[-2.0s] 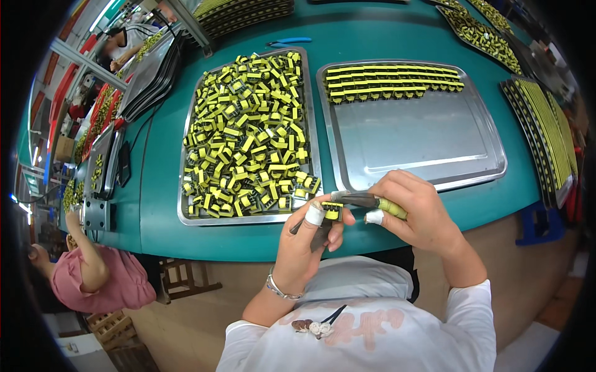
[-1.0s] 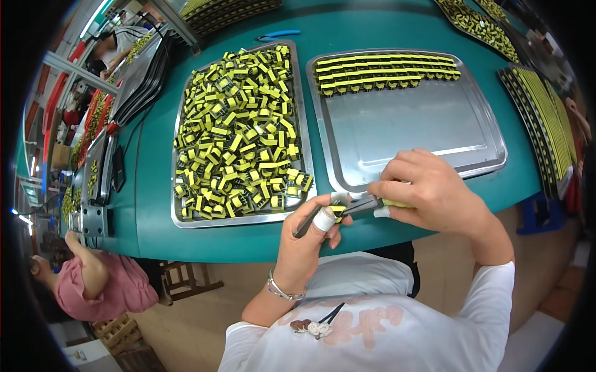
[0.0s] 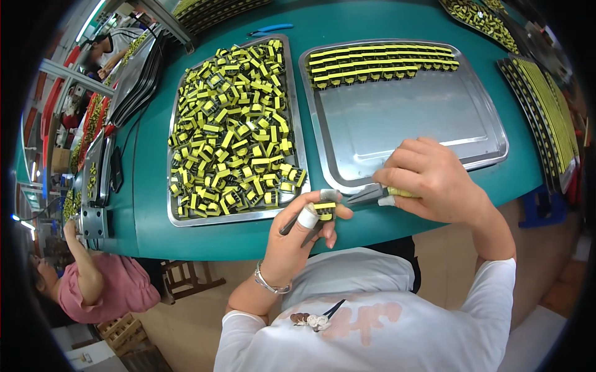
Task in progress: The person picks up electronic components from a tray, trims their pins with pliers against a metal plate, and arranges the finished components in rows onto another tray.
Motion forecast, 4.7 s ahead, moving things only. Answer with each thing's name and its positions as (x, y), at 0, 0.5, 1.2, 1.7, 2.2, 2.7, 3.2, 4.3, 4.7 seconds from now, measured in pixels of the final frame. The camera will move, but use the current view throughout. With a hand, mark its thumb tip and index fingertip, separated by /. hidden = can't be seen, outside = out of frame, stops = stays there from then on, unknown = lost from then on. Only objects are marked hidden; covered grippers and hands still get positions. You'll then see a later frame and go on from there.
pliers with yellow-green wrapped handles: (380, 193) (374, 204) (367, 214) (374, 201) (384, 204) (361, 216) (358, 223) (356, 224) (360, 232)
small dark square metal plate: (292, 224) (288, 223) (307, 219) (318, 207) (325, 206) (299, 218) (306, 220) (313, 221) (325, 221)
yellow and black transformer component: (325, 211) (319, 208) (333, 208) (347, 198) (355, 200) (326, 215) (328, 220) (325, 223) (329, 230)
left hand: (312, 206)/(333, 194) (303, 205)/(327, 198) (327, 210)/(335, 188) (336, 200)/(341, 177) (341, 200)/(349, 181) (252, 207)/(304, 153) (250, 213)/(308, 153) (281, 224)/(319, 158) (302, 203)/(337, 164)
right hand: (398, 197)/(384, 181) (387, 213)/(372, 195) (354, 225)/(357, 201) (361, 209)/(362, 187) (366, 206)/(371, 183) (338, 219)/(336, 198) (338, 228)/(335, 205) (347, 230)/(335, 213) (359, 229)/(335, 219)

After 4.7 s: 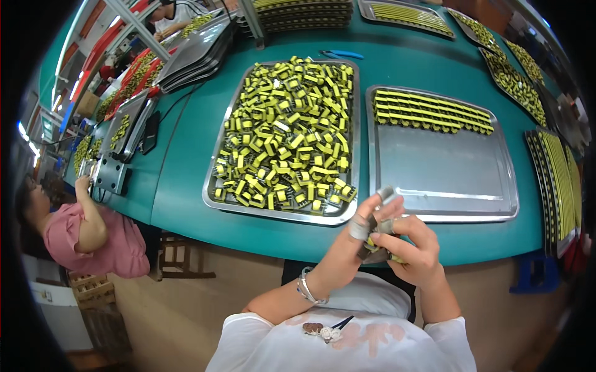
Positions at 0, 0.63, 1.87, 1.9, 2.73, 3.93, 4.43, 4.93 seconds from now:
pliers with yellow-green wrapped handles: (391, 253) (398, 260) (466, 129) (466, 129) (527, 172) (529, 168) hidden hidden
small dark square metal plate: (367, 236) hidden hidden hidden (352, 255) (298, 219) hidden hidden
yellow and black transformer component: (372, 244) (385, 256) hidden hidden (466, 130) stops
left hand: (358, 214)/(385, 191) (383, 227)/(400, 215) (370, 240)/(386, 217) (372, 241)/(387, 217) (376, 253)/(385, 245) (319, 217)/(334, 204) (344, 208)/(351, 187) (350, 209)/(358, 184)
right hand: (388, 251)/(376, 236) (386, 259)/(383, 241) (466, 135)/(467, 123) (465, 135)/(467, 123) (519, 168)/(521, 164) (523, 168)/(522, 165) unknown

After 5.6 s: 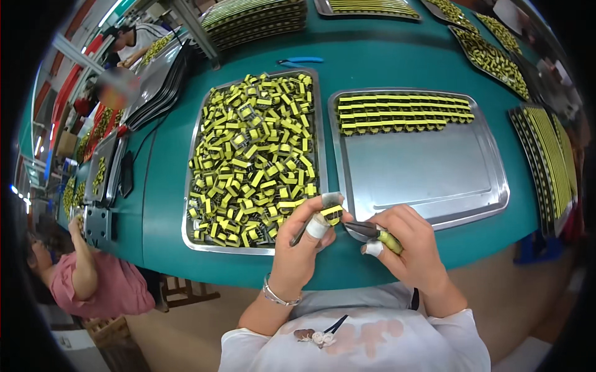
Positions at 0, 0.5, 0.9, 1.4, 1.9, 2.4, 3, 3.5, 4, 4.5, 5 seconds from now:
pliers with yellow-green wrapped handles: (374, 233) (372, 231) (371, 231) (375, 231) (386, 228) (383, 223) (381, 243) (363, 262) (366, 257) (368, 280) (468, 210)
small dark square metal plate: (300, 232) (307, 239) (307, 241) (311, 244) (315, 248) (323, 252) (327, 245) (332, 253) (340, 257) (349, 285) (250, 226)
yellow and black transformer component: (332, 214) (335, 221) (335, 223) (338, 227) (343, 232) (361, 238) (351, 240) (347, 252) (347, 255) (400, 227) (451, 195)
left hand: (321, 217)/(337, 198) (338, 232)/(326, 206) (339, 232)/(327, 211) (344, 237)/(332, 212) (342, 239)/(337, 214) (348, 237)/(353, 219) (270, 231)/(332, 185) (284, 253)/(332, 182) (317, 268)/(343, 185) (349, 248)/(367, 222) (249, 220)/(246, 197)
right hand: (370, 246)/(375, 224) (372, 242)/(374, 222) (376, 242)/(378, 227) (374, 243)/(379, 227) (374, 244)/(383, 228) (372, 240)/(356, 230) (355, 253)/(357, 230) (358, 265)/(349, 243) (355, 265)/(350, 245) (361, 274)/(351, 267) (457, 206)/(460, 186)

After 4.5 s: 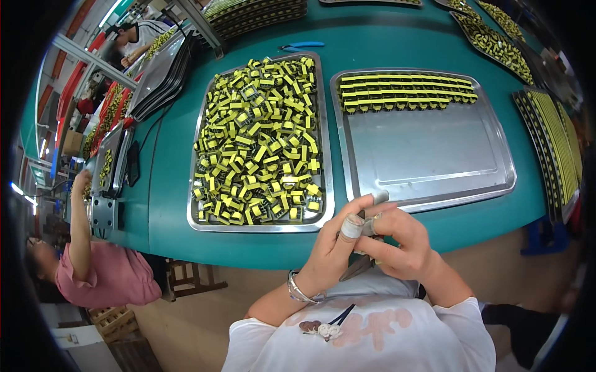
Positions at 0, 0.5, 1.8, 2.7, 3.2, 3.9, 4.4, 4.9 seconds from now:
pliers with yellow-green wrapped handles: (374, 256) (476, 184) (461, 107) (456, 182) (440, 207) (390, 216) (389, 213) (394, 209)
small dark square metal plate: (355, 260) (255, 202) (227, 223) (355, 214) (331, 210) (324, 217) stops
yellow and black transformer component: (407, 199) (457, 167) hidden (452, 105) stops
yellow and black transformer component: hidden hidden (248, 201) (382, 201) (363, 195) (352, 201) stops
left hand: (354, 219)/(372, 196) (254, 197)/(251, 173) (245, 205)/(240, 189) (385, 214)/(390, 186) (359, 211)/(361, 179) (361, 214)/(346, 187) (365, 217)/(349, 190) (365, 216)/(350, 191)
right hand: (367, 249)/(357, 240) (464, 181)/(466, 159) (461, 116)/(459, 100) (448, 184)/(451, 176) (427, 210)/(430, 194) (392, 227)/(392, 208) (391, 223)/(391, 209) (394, 221)/(397, 207)

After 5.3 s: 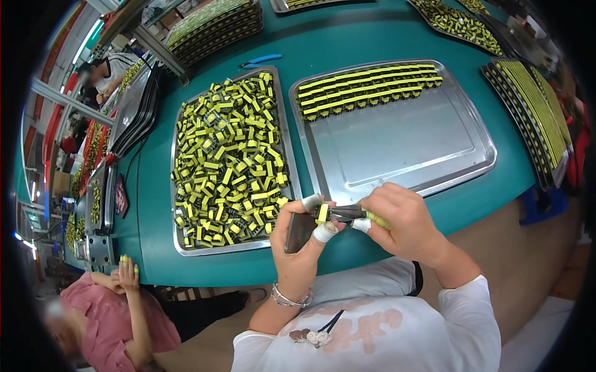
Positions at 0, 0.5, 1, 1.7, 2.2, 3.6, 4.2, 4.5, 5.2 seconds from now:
pliers with yellow-green wrapped handles: (363, 215) (374, 206) (365, 216) (367, 217) (368, 220) (376, 206) (351, 229) (354, 220) (357, 242)
small dark square metal plate: (298, 232) (296, 229) (297, 232) (300, 234) (304, 237) (306, 213) (311, 218) (316, 218) (330, 251)
yellow and black transformer component: (322, 213) (323, 214) (323, 214) (325, 213) (329, 216) (342, 213) (329, 222) (328, 220) (391, 170)
left hand: (334, 223)/(317, 200) (320, 220)/(324, 197) (327, 221)/(320, 198) (334, 224)/(317, 201) (338, 226)/(320, 208) (263, 209)/(306, 163) (264, 214)/(312, 159) (270, 221)/(320, 159) (331, 225)/(345, 185)
right hand: (367, 224)/(366, 212) (366, 222)/(366, 204) (374, 226)/(368, 208) (375, 228)/(371, 210) (377, 227)/(372, 211) (348, 225)/(345, 200) (349, 233)/(330, 208) (350, 229)/(335, 209) (349, 249)/(334, 239)

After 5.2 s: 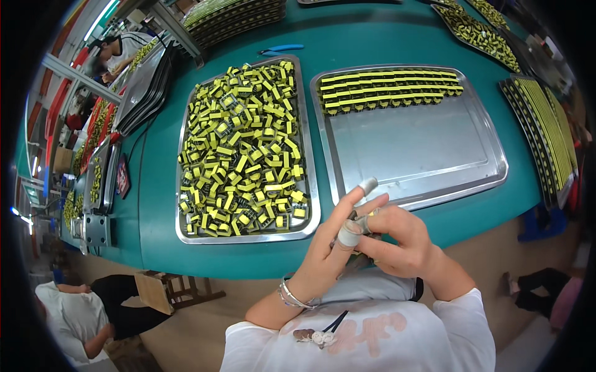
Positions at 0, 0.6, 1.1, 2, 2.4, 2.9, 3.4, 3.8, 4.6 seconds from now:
pliers with yellow-green wrapped handles: (372, 244) (471, 153) (449, 93) (382, 210) (367, 214) (369, 210) (369, 213) (374, 206) (387, 201)
small dark square metal plate: (346, 251) (245, 193) (233, 187) (282, 220) (297, 225) (298, 224) (300, 229) (300, 226) (306, 223)
yellow and black transformer component: (412, 174) (455, 140) (453, 125) (448, 99) stops
yellow and black transformer component: hidden hidden hidden (314, 199) (324, 206) (327, 204) (329, 206) (330, 205) (343, 211)
left hand: (353, 225)/(365, 184) (244, 185)/(243, 153) (239, 182)/(235, 166) (307, 207)/(300, 179) (329, 218)/(317, 187) (328, 216)/(317, 187) (337, 219)/(315, 194) (336, 217)/(321, 192) (334, 211)/(330, 190)
right hand: (363, 250)/(351, 238) (464, 158)/(464, 133) (453, 102)/(450, 88) (391, 217)/(388, 200) (371, 226)/(370, 208) (370, 224)/(373, 206) (372, 222)/(375, 210) (379, 218)/(379, 203) (367, 221)/(364, 198)

